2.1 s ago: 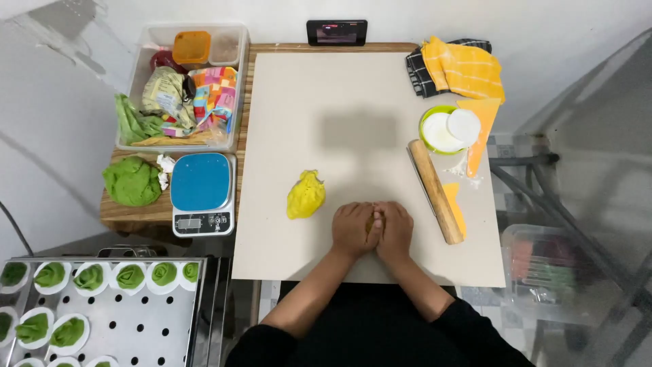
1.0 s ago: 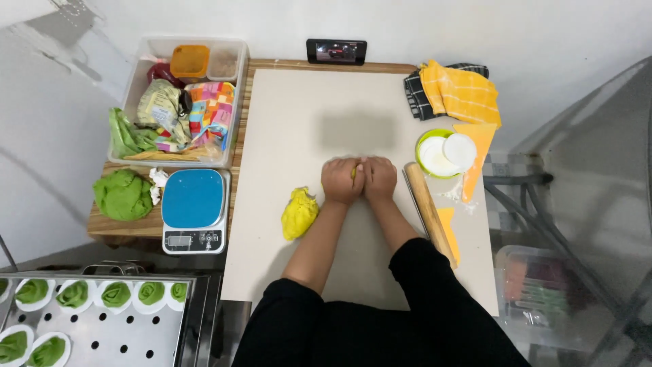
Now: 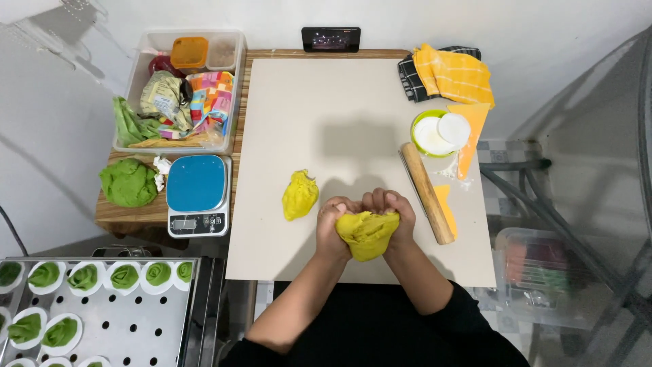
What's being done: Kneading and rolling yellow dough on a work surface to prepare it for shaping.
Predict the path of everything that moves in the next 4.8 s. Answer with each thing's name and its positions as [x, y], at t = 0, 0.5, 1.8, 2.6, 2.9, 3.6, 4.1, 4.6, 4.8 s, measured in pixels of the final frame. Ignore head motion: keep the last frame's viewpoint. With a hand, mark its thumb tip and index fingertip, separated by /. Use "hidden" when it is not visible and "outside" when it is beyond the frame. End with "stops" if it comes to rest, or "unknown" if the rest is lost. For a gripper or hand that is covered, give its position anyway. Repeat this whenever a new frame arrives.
large smooth yellow dough: [367, 233] [368, 236] [328, 199] [326, 160] [328, 168] [337, 176] [329, 131] [349, 191] [356, 212]
small rough yellow dough: [300, 195] [300, 195] [300, 195] [302, 186] [302, 188] [302, 190] [302, 183] [295, 179] [296, 180]
left hand: [346, 205]/[348, 215] [335, 201]/[342, 214] [288, 184]/[319, 162] [314, 209]/[308, 182] [314, 214]/[308, 187] [329, 215]/[308, 184] [311, 186]/[301, 172] [298, 186]/[286, 168] [300, 189]/[288, 172]
right hand: [390, 197]/[393, 216] [413, 188]/[416, 217] [306, 213]/[314, 174] [307, 147]/[312, 134] [319, 175]/[325, 155] [328, 172]/[333, 168] [325, 115]/[331, 119] [339, 180]/[348, 180] [349, 210]/[356, 208]

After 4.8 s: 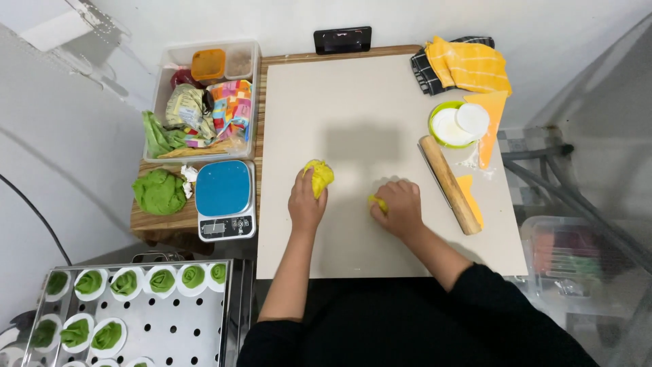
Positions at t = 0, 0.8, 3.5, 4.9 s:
large smooth yellow dough: [379, 204] [371, 152] [382, 197] [375, 142]
left hand: [322, 185]/[310, 169] [331, 186]/[317, 164] outside [373, 126]/[370, 131]
right hand: [373, 203]/[379, 201] [332, 136]/[336, 128] [393, 169]/[395, 174] [373, 127]/[376, 125]

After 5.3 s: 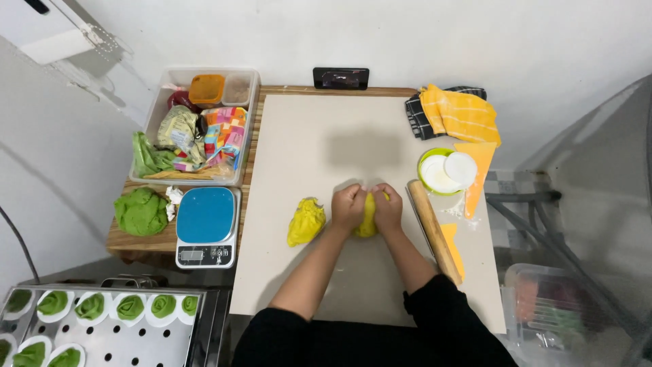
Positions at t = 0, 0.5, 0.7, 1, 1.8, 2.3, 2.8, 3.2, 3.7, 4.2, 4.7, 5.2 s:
large smooth yellow dough: [367, 215] [375, 257] [369, 256] [366, 276] [363, 200] [361, 193] [378, 251] [370, 224] [360, 195] [352, 168] [359, 247] [355, 262]
left hand: [363, 187]/[358, 204] [362, 229]/[362, 244] [356, 247]/[363, 242] [369, 257]/[371, 247] [369, 205]/[357, 191] [362, 183]/[358, 182] [380, 230]/[377, 235] [371, 233]/[364, 216] [358, 174]/[355, 163] [356, 162]/[356, 161] [363, 245]/[359, 239] [362, 258]/[357, 253]
right hand: [379, 189]/[375, 192] [393, 228]/[386, 234] [362, 262]/[363, 258] [368, 262]/[366, 255] [358, 195]/[358, 187] [360, 176]/[362, 181] [376, 219]/[374, 227] [361, 225]/[362, 222] [352, 176]/[355, 174] [360, 158]/[356, 153] [374, 230]/[366, 230] [365, 255]/[364, 256]

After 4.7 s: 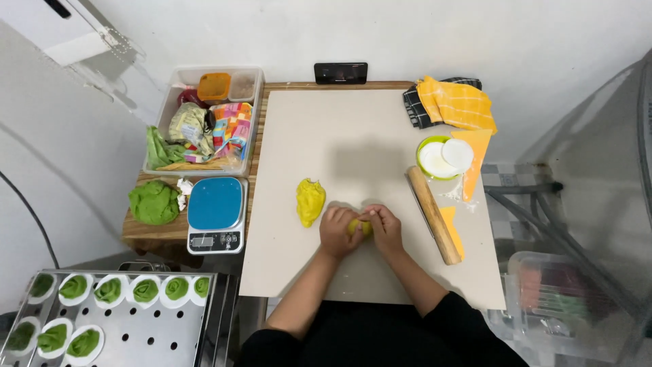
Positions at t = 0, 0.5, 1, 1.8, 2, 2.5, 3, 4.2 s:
large smooth yellow dough: [359, 227] [355, 241] [357, 228] [360, 207] [360, 195] [361, 189] hidden [359, 203]
left hand: [362, 224]/[359, 219] [362, 237]/[357, 233] [365, 240]/[365, 248] [356, 182]/[357, 190] [356, 170]/[356, 176] [360, 166]/[360, 166] [365, 209]/[362, 200] [356, 184]/[359, 179]
right hand: [373, 211]/[365, 212] [365, 235]/[364, 235] [367, 230]/[364, 237] [363, 175]/[364, 187] [363, 162]/[366, 175] [370, 156]/[368, 169] [364, 205]/[363, 205] [363, 173]/[360, 176]

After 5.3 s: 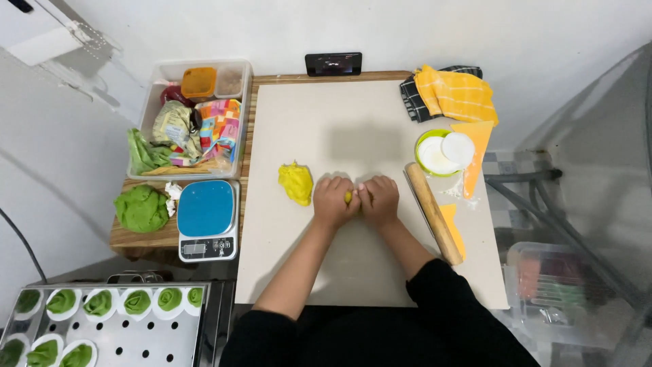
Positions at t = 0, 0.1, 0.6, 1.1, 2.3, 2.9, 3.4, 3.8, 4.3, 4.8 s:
large smooth yellow dough: [351, 198] [352, 205] [355, 242] [354, 242] [340, 228] [343, 229] [332, 185] [335, 184] [348, 243] [344, 219]
small rough yellow dough: [295, 183] [295, 183] [295, 183] [295, 183] [295, 183] [295, 183] [278, 175] [284, 184] [286, 190] [284, 184]
left hand: [357, 191]/[351, 190] [356, 197]/[353, 197] [353, 227]/[346, 230] [351, 229]/[349, 224] [332, 215]/[340, 212] [286, 199]/[289, 193] [293, 183]/[275, 171] [304, 182]/[273, 169] [305, 189]/[275, 174] [303, 184]/[274, 171]
right hand: [362, 183]/[364, 192] [361, 192]/[364, 200] [359, 222]/[365, 230] [360, 222]/[361, 227] [335, 213]/[348, 216] [321, 230]/[327, 227] [311, 181]/[320, 183] [312, 183]/[319, 178] [320, 237]/[334, 235] [315, 200]/[328, 192]

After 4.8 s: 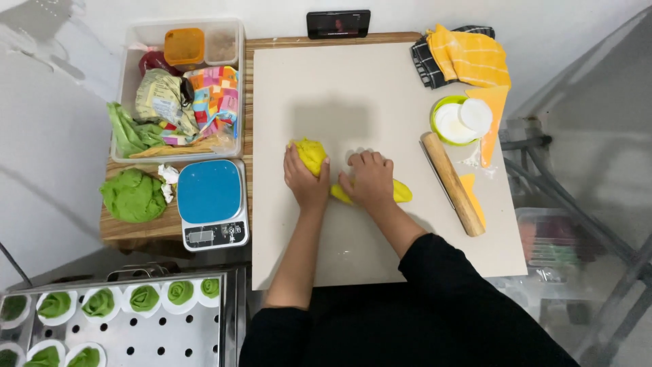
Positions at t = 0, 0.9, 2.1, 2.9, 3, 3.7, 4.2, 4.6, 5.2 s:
large smooth yellow dough: [371, 193] [374, 208] [364, 161] [377, 196] [376, 192] [369, 162] [383, 204] [377, 190] [371, 164]
left hand: [326, 157]/[291, 144] [325, 145]/[292, 129] [329, 147]/[295, 131] stops
right hand: [339, 174]/[352, 165] [346, 214]/[353, 201] [330, 185]/[342, 153] [347, 196]/[360, 189] [347, 192]/[359, 186] [341, 157]/[344, 143] [358, 200]/[370, 199] [351, 190]/[363, 184] [349, 155]/[356, 156]

